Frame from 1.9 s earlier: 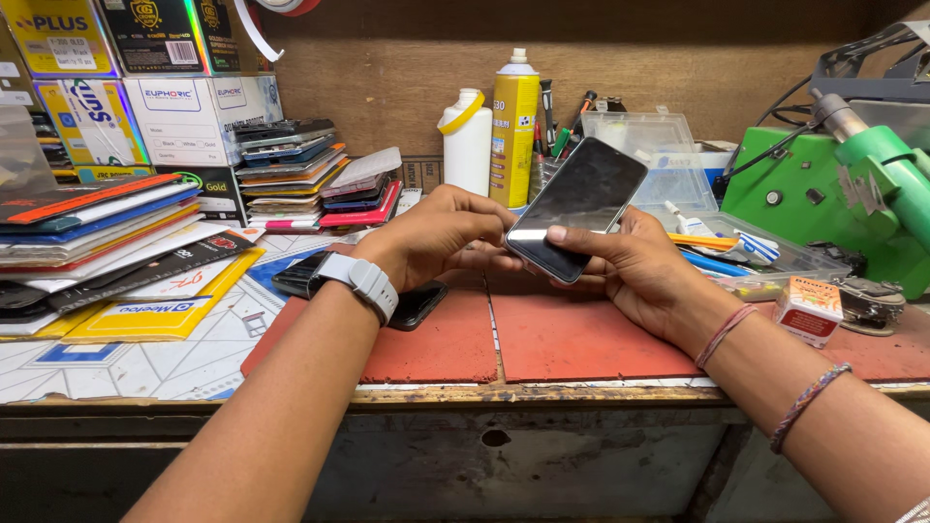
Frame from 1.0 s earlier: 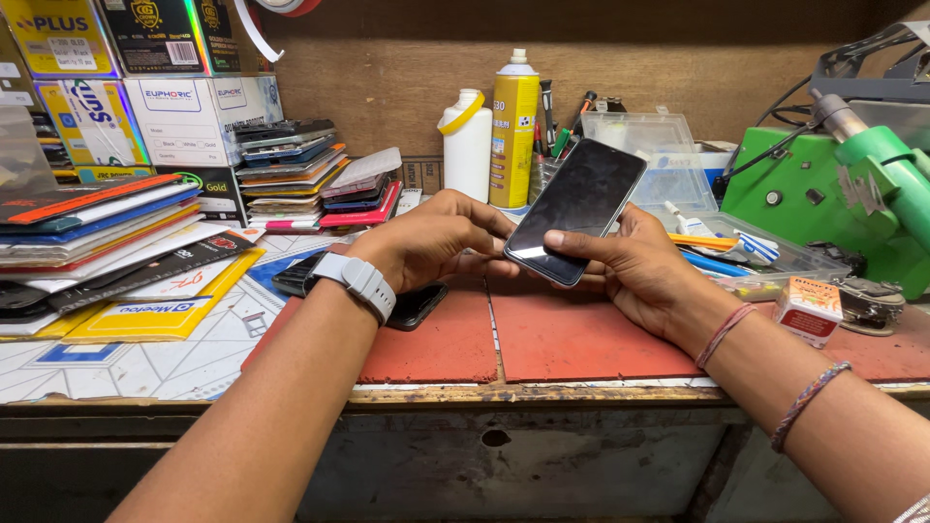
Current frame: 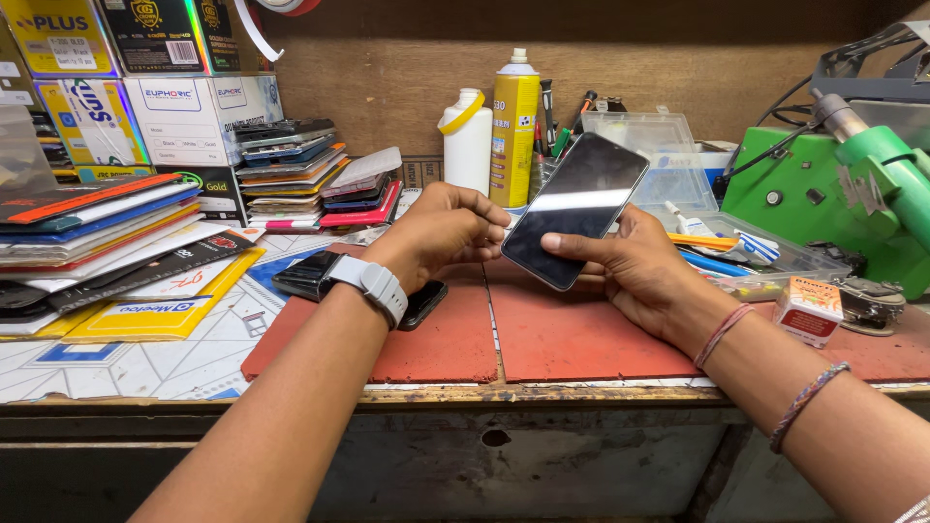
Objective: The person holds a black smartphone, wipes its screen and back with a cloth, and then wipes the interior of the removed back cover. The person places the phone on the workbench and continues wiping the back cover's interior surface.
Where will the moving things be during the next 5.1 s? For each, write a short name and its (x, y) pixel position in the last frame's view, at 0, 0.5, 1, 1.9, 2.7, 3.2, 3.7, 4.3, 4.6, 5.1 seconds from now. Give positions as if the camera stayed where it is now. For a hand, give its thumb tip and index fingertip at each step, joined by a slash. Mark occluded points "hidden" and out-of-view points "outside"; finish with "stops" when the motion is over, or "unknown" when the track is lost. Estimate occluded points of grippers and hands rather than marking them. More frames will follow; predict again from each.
black smartphone: (575, 211) (567, 209) (518, 220) (549, 205) (548, 206) (546, 210) (542, 214) stops
left hand: (495, 231)/(502, 224) (504, 211)/(504, 215) (462, 167)/(455, 156) (462, 176)/(467, 184) (463, 177)/(468, 186) (460, 182)/(463, 197) (460, 179)/(467, 204) (461, 180)/(468, 205) (455, 190)/(470, 201) (455, 189)/(466, 200)
right hand: (554, 239)/(561, 215) (575, 207)/(569, 216) (560, 228)/(551, 234) (576, 206)/(576, 208) (578, 209)/(577, 204) (576, 213)/(584, 203) (573, 215)/(587, 213) (573, 214)/(589, 217) (574, 214)/(591, 217) (572, 213)/(571, 208)

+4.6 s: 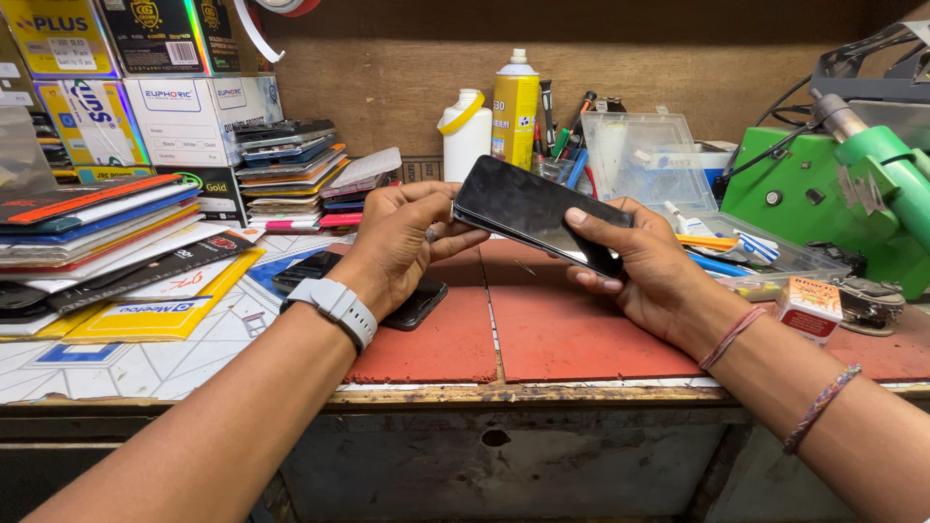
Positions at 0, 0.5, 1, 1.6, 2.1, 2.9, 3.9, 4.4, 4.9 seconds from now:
black smartphone: (542, 215) (540, 216) (539, 220) (546, 223) (537, 220) (519, 232) (532, 232) (522, 234) (520, 225)
left hand: (456, 191)/(471, 201) (457, 190)/(467, 200) (455, 198)/(471, 200) (465, 189)/(476, 202) (498, 215)/(499, 201) (513, 239)/(511, 212) (528, 247)/(521, 195) (531, 253)/(519, 223) (515, 231)/(516, 192)
right hand: (575, 215)/(593, 217) (574, 213)/(572, 208) (568, 218)/(569, 206) (578, 210)/(574, 210) (597, 199)/(594, 208) (575, 230)/(563, 223) (578, 230)/(567, 220) (577, 236)/(566, 226) (559, 241)/(539, 220)

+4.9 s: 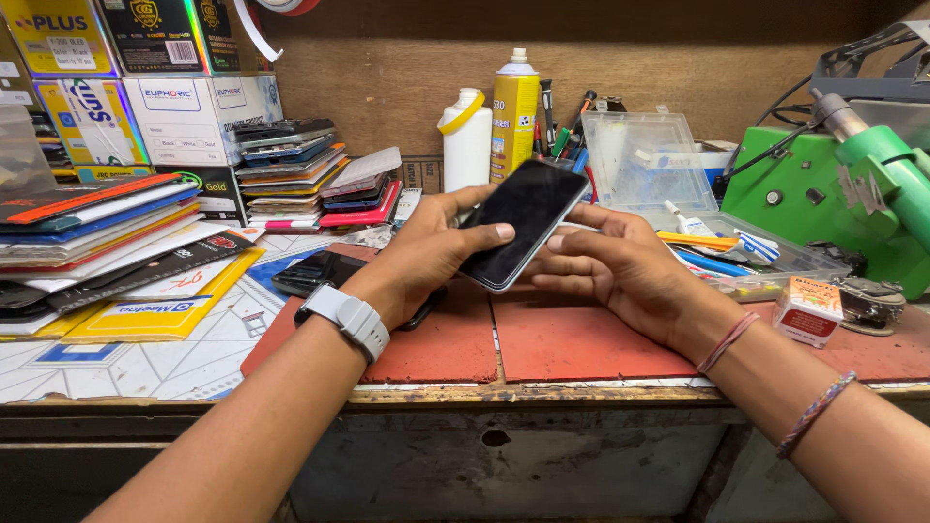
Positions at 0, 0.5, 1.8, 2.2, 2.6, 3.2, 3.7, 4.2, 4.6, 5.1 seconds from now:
black smartphone: (520, 224) (512, 202) (505, 196) (504, 195) (503, 198) (503, 198) (500, 195) (516, 206) (548, 203) (560, 206)
left hand: (514, 229)/(516, 191) (494, 211)/(481, 182) (508, 215)/(476, 178) (509, 214)/(502, 190) (506, 216)/(500, 188) (506, 217)/(500, 188) (503, 210)/(499, 186) (516, 218)/(515, 198) (489, 201)/(511, 202) (504, 215)/(519, 222)
right hand: (559, 240)/(539, 218) (539, 262)/(517, 276) (555, 256)/(516, 255) (553, 258)/(521, 264) (553, 259)/(519, 266) (550, 263)/(513, 264) (553, 249)/(537, 248) (546, 247)/(529, 246) (564, 226)/(551, 212) (565, 225)/(556, 206)

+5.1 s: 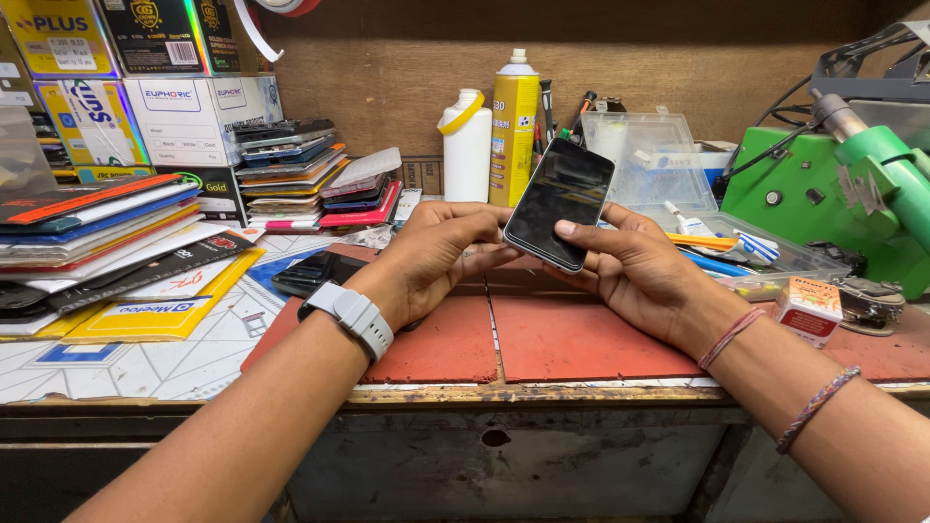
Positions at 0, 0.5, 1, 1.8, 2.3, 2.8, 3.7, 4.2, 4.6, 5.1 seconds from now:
left hand: (503, 215)/(519, 221) (510, 214)/(527, 223) (508, 230)/(530, 230) (497, 229)/(515, 219) (509, 233)/(532, 214) (506, 219)/(511, 227) (506, 215)/(527, 215) (504, 222)/(524, 218) (500, 228)/(521, 222) (505, 232)/(524, 220)
right hand: (565, 225)/(556, 205) (562, 229)/(554, 218) (561, 227)/(555, 222) (561, 222)/(545, 225) (569, 219)/(552, 218) (563, 223)/(548, 229) (567, 224)/(552, 221) (569, 226)/(559, 225) (566, 219)/(556, 225) (565, 222)/(545, 225)

